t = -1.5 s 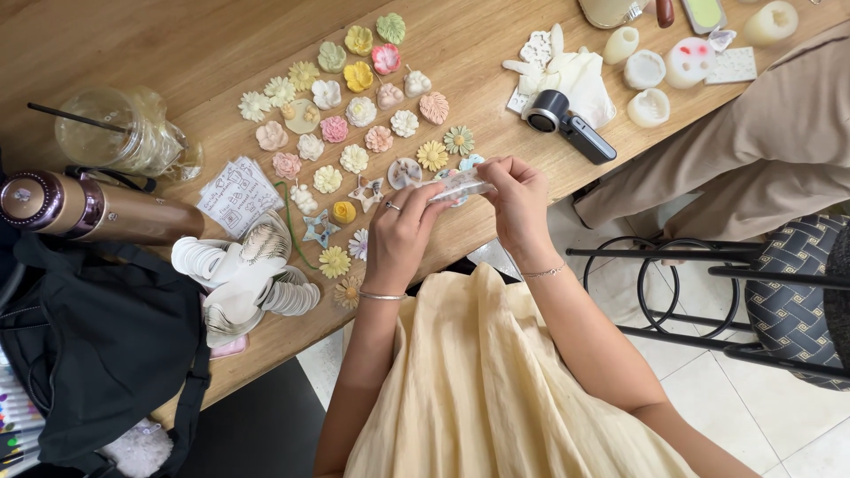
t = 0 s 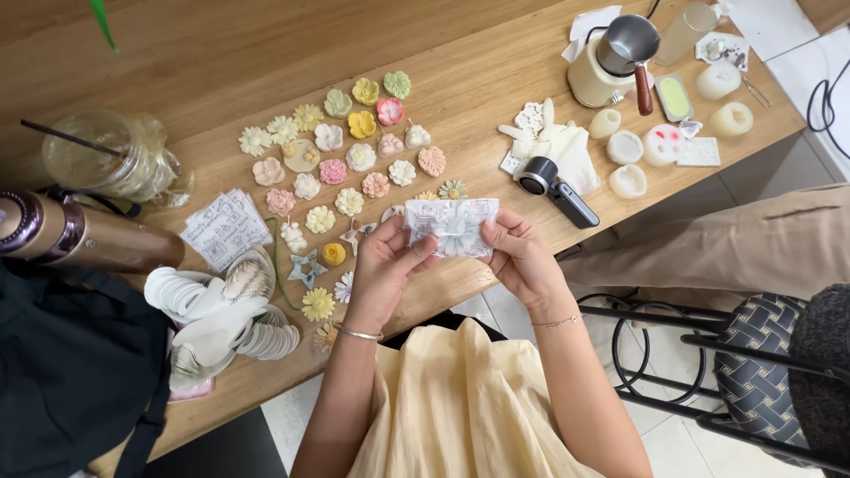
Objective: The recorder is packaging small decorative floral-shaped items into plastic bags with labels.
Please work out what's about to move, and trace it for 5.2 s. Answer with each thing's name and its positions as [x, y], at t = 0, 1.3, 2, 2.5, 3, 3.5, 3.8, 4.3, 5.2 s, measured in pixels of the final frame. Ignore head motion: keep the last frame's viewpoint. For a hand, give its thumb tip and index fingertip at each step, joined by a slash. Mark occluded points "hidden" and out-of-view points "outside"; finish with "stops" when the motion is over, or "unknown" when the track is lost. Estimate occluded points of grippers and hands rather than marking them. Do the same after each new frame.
printed plastic packet with blue-grey flower: [452, 227] [428, 74] [422, 55] stops
clear plastic bag with printed white backing: [226, 230] [226, 230] [226, 230] [226, 230] [226, 230] [226, 230] [227, 216] [240, 209] [290, 189]
left hand: [431, 241]/[429, 219] [424, 88]/[416, 82] [423, 76]/[413, 62] [416, 68]/[414, 51] [434, 136]/[423, 125] [292, 238]/[279, 231] [262, 235]/[248, 231] [267, 233]/[262, 228] [284, 181]/[283, 174]
right hand: [487, 222]/[470, 211] [502, 207]/[494, 203] [497, 220]/[491, 218] [496, 233]/[492, 230] [492, 222]/[484, 220] [479, 223]/[470, 220] [451, 227]/[443, 226] [444, 230]/[436, 230] [431, 214]/[426, 208]

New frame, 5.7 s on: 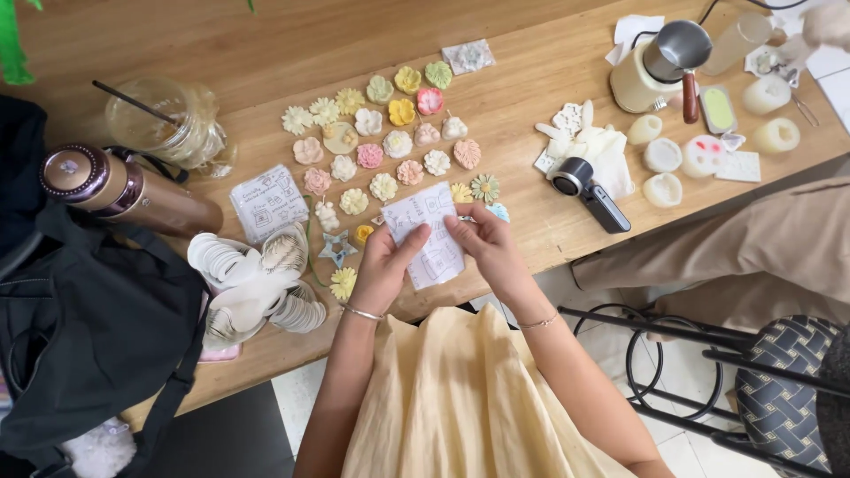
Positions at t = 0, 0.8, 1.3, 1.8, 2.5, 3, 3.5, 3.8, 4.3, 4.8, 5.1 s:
clear plastic bag with printed white backing: [425, 235] [441, 278] [438, 261] [445, 290] [446, 289] [448, 288] [407, 273] [405, 273] [412, 275] [415, 281] [414, 284]
green daisy ornament with yellow centre: [485, 187] [485, 187] [485, 187] [485, 187] [485, 187] [485, 187] [485, 187] [475, 185] [485, 164] [482, 157] [497, 160]
left hand: [423, 230]/[430, 222] [448, 225]/[441, 226] [442, 217]/[434, 226] [453, 257]/[451, 248] [460, 334]/[457, 228] [453, 334]/[465, 250] [419, 303]/[402, 237] [415, 301]/[397, 241] [422, 304]/[402, 240] [426, 309]/[404, 245] [426, 311]/[404, 249]
right hand: [450, 222]/[443, 213] [461, 244]/[463, 232] [431, 276]/[441, 240] [427, 309]/[423, 280] [448, 333]/[424, 311] [455, 326]/[423, 304] [482, 201]/[493, 174] [470, 206]/[479, 173] [477, 175]/[492, 152] [497, 187]/[493, 136] [520, 174]/[490, 147]

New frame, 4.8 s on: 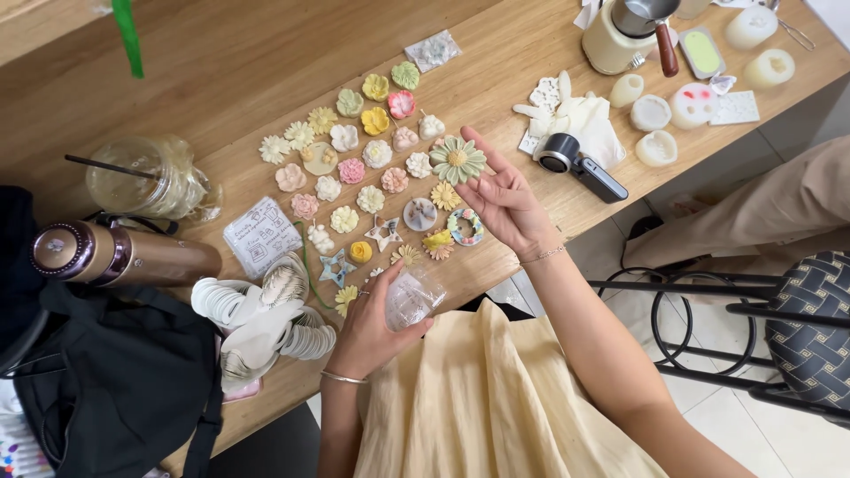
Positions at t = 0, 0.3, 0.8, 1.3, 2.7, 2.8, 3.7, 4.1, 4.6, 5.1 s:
green daisy ornament with yellow centre: [457, 159] [473, 161] [480, 168] [477, 175] [463, 187] [463, 186] [471, 172] [464, 182] [472, 184] [463, 199]
right hand: [480, 186]/[468, 133] [501, 169]/[466, 145] [516, 159]/[463, 152] [507, 165]/[456, 148] [451, 213]/[482, 160] [449, 212]/[483, 161] [509, 166]/[465, 144] [495, 181]/[459, 159] [502, 177]/[463, 184] [493, 171]/[432, 204]

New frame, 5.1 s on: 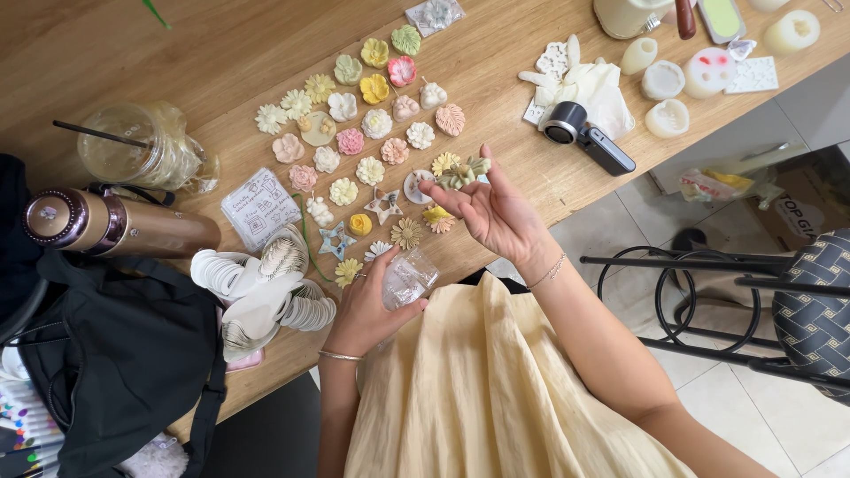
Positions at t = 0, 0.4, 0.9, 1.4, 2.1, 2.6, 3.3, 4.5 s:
green daisy ornament with yellow centre: [464, 173] [459, 169] [468, 170] [464, 163] [459, 159] [471, 164] [467, 155] [456, 169]
right hand: [495, 145]/[432, 179] [495, 148]/[450, 166] [501, 151]/[462, 169] [497, 147]/[449, 149] [495, 152]/[446, 147] [508, 152]/[456, 158] [502, 150]/[453, 155] [449, 200]/[478, 144]

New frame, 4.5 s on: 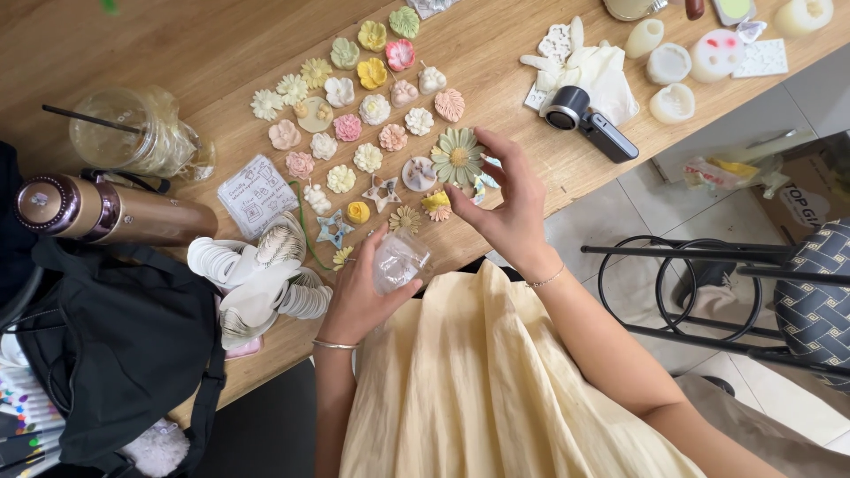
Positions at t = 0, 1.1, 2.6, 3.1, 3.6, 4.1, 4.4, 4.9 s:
clear plastic bag with printed white backing: [398, 260] [420, 250] [422, 229] [434, 222] [432, 219] [436, 216] [456, 222] [472, 223]
green daisy ornament with yellow centre: [457, 155] [437, 229] [439, 217] [435, 220] [421, 229] [432, 232] [455, 235] [475, 236]
left hand: [419, 284]/[383, 223] [423, 280]/[411, 192] [406, 232]/[416, 219] [422, 229]/[428, 212] [421, 228]/[427, 213] [391, 231]/[413, 214] [437, 248]/[386, 172] [479, 258]/[470, 198]
right hand: [449, 187]/[479, 129] [460, 245]/[440, 209] [455, 223]/[461, 179] [468, 209]/[477, 183] [519, 170]/[495, 166] [483, 196]/[475, 202] [491, 194]/[481, 204] [508, 186]/[494, 193]

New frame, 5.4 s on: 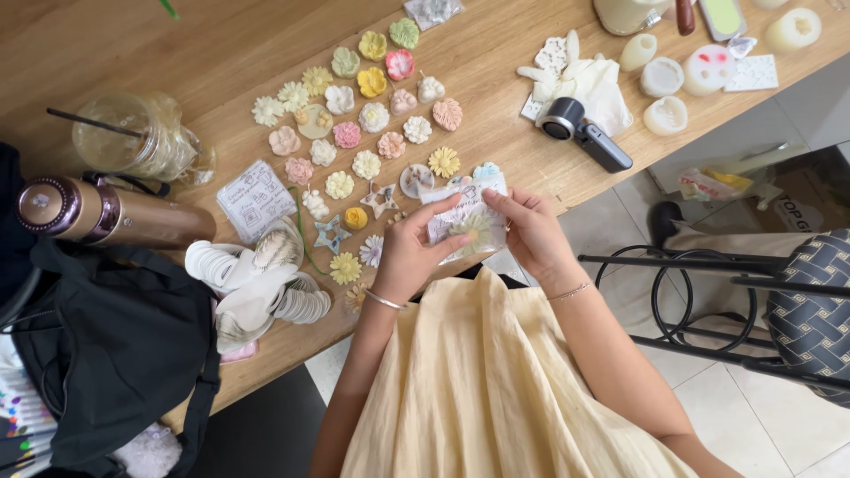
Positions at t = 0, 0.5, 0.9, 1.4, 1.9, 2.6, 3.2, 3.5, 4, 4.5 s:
clear plastic bag with printed white backing: [465, 219] [466, 201] [460, 198] [457, 141] [474, 85] hidden hidden hidden outside outside
green daisy ornament with yellow centre: [470, 234] [465, 212] [462, 195] [458, 143] [475, 83] hidden hidden hidden outside outside
left hand: [467, 239]/[457, 198] [459, 224]/[461, 197] [449, 214]/[456, 197] [443, 151]/[440, 154] [431, 127]/[409, 112] [363, 206]/[355, 205] [361, 210]/[354, 208] [361, 225]/[352, 223] [392, 170]/[388, 166] [379, 216]/[369, 209]
right hand: [493, 194]/[480, 195] [494, 191]/[494, 203] [494, 190]/[504, 183] [492, 153]/[470, 146] [487, 97]/[482, 100] outside outside outside [497, 81]/[501, 73] [495, 147]/[492, 141]

